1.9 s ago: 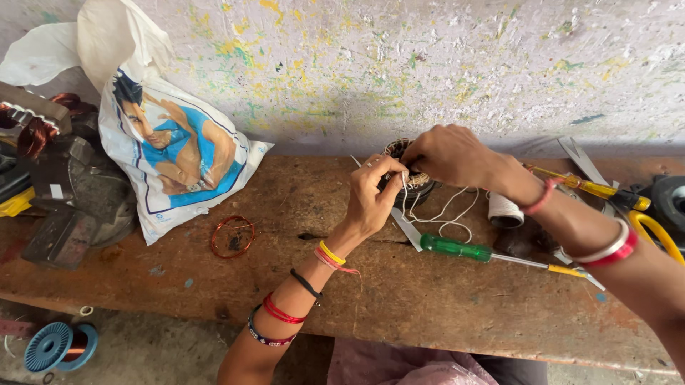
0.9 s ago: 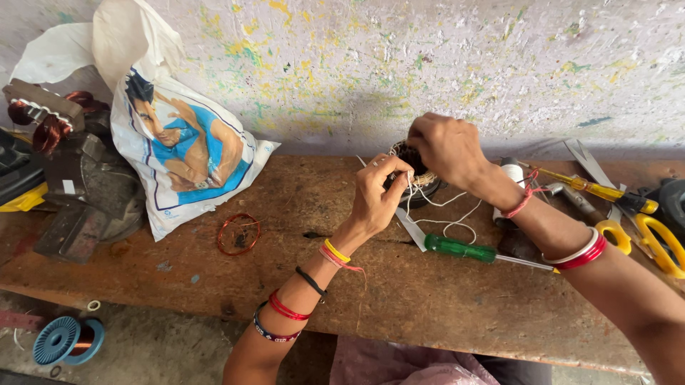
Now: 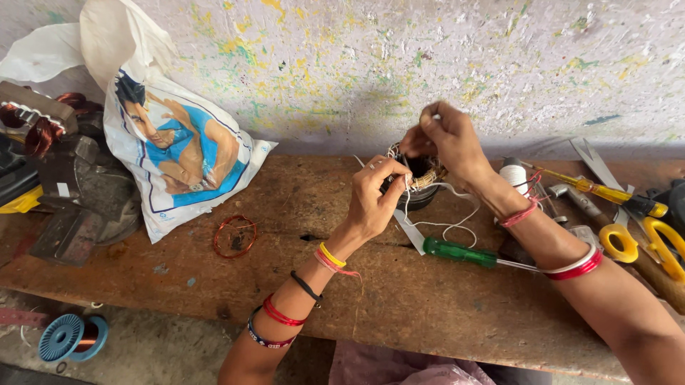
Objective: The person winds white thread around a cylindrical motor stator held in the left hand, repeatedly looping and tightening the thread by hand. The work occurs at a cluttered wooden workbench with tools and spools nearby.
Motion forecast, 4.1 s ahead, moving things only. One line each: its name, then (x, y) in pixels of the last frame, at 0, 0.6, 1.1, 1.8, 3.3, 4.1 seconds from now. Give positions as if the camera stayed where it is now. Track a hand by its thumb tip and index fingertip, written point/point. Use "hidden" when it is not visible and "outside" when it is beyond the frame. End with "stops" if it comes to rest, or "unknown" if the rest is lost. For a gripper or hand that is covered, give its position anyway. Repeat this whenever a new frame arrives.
white thread: (441, 209) (424, 219) (426, 223) (439, 187) (428, 178) (421, 176)
right hand: (427, 115)/(421, 122) (430, 178)/(423, 182) (418, 198)/(413, 196) (444, 151)/(437, 157) (441, 159)/(439, 158) (431, 183)/(420, 175)

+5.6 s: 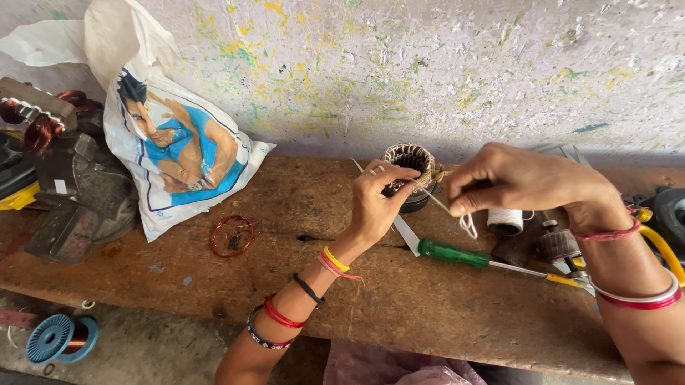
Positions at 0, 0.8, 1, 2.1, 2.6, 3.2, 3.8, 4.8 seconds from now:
white thread: (449, 211) (412, 211) (409, 216) (445, 182) (452, 191) (439, 193) (427, 199) (445, 217)
left hand: (414, 184)/(415, 173) (417, 199)/(418, 166) (417, 199)/(418, 170) (412, 174)/(410, 173) (406, 182)/(407, 167) (413, 190)/(413, 180) (414, 198)/(413, 182) (423, 206)/(415, 182)
right hand: (449, 214)/(454, 217) (423, 298)/(426, 288) (423, 320)/(423, 313) (441, 180)/(436, 153) (437, 172)/(431, 175) (434, 156)/(419, 166) (429, 190)/(427, 207) (455, 163)/(455, 180)

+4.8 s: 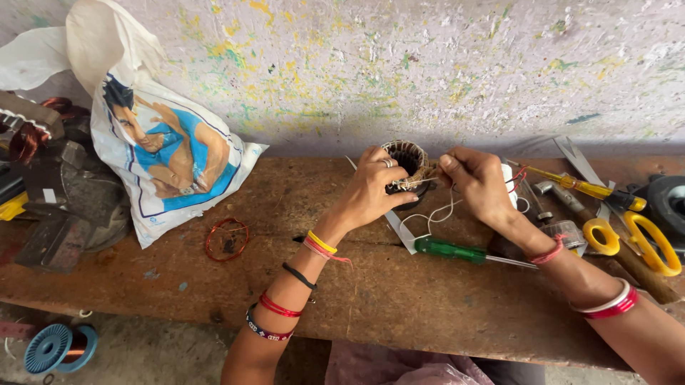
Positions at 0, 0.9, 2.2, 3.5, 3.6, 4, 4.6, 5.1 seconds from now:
white thread: (437, 212) (435, 208) (426, 220) (424, 219) (428, 218) (432, 220) (427, 223) (426, 223)
left hand: (414, 202)/(406, 178) (409, 185)/(405, 184) (418, 194)/(417, 188) (409, 185)/(409, 188) (407, 182)/(407, 187) (404, 182)/(404, 172) (406, 195)/(409, 196) (407, 196)/(404, 194)
right hand: (445, 159)/(445, 175) (467, 160)/(462, 159) (426, 197)/(425, 153) (438, 208)/(433, 204) (442, 204)/(437, 196) (474, 183)/(478, 183) (456, 203)/(469, 203) (438, 205)/(449, 205)

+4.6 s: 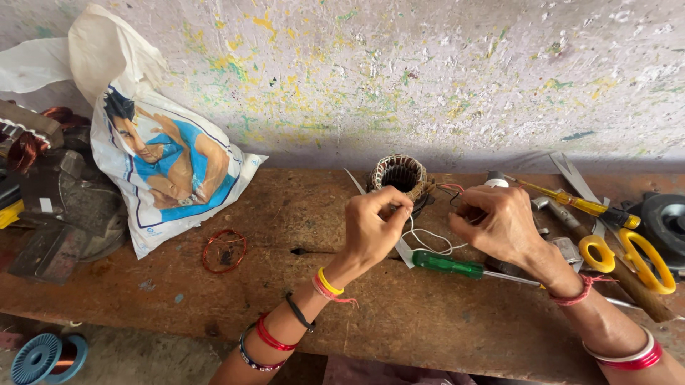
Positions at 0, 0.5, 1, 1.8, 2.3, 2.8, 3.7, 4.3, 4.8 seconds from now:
right hand: (457, 216)/(470, 216) (438, 217)/(450, 218) (445, 208)/(459, 216) (427, 214)/(432, 211) (418, 214)/(422, 204) (422, 184)/(414, 175) (405, 182)/(421, 181) (410, 140)/(406, 155) (404, 152)/(404, 164)

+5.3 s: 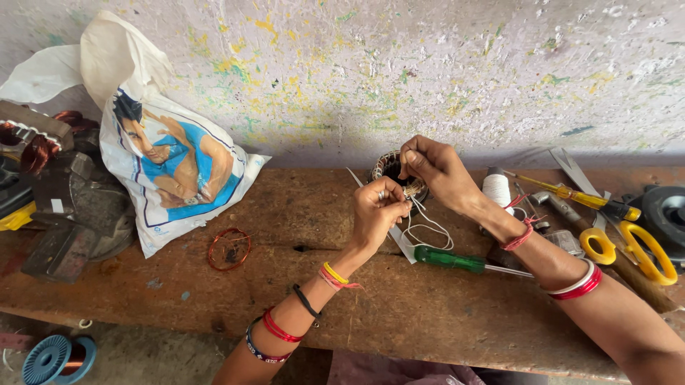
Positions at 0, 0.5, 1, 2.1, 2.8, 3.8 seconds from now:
white thread: (427, 227) (424, 225) (424, 224) (417, 194) (415, 210) (427, 220)
right hand: (407, 155)/(403, 165) (390, 152)/(387, 162) (387, 147)/(386, 157) (449, 161)/(427, 149) (428, 183)/(426, 177) (424, 216)/(407, 204)

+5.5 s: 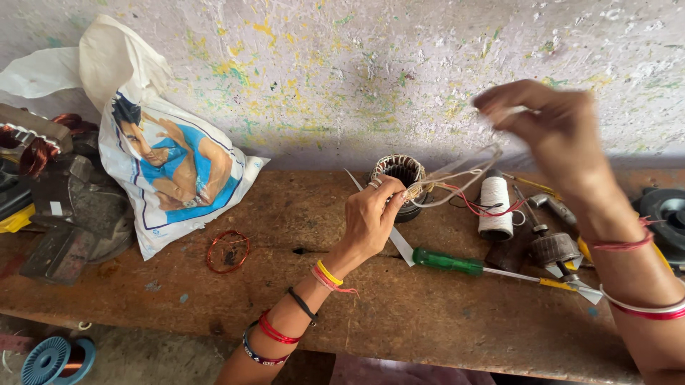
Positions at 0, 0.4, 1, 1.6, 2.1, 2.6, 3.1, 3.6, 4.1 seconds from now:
white thread: (449, 180) (456, 177) (421, 203) (423, 202) (445, 181) (427, 191) (427, 202) (460, 179) (422, 193)
left hand: (403, 192)/(401, 193) (400, 192)/(399, 192) (400, 191)/(398, 189) (400, 190)/(399, 191) (402, 185)/(403, 184) (409, 178)/(409, 177) (407, 183)/(408, 180) stops
right hand: (498, 110)/(490, 116) (646, 46)/(651, 53) (428, 193)/(417, 177) (424, 184)/(426, 176) (459, 159)/(458, 159) (438, 187)/(435, 186) (442, 202)/(436, 191) (522, 159)/(510, 160) (424, 212)/(427, 191)

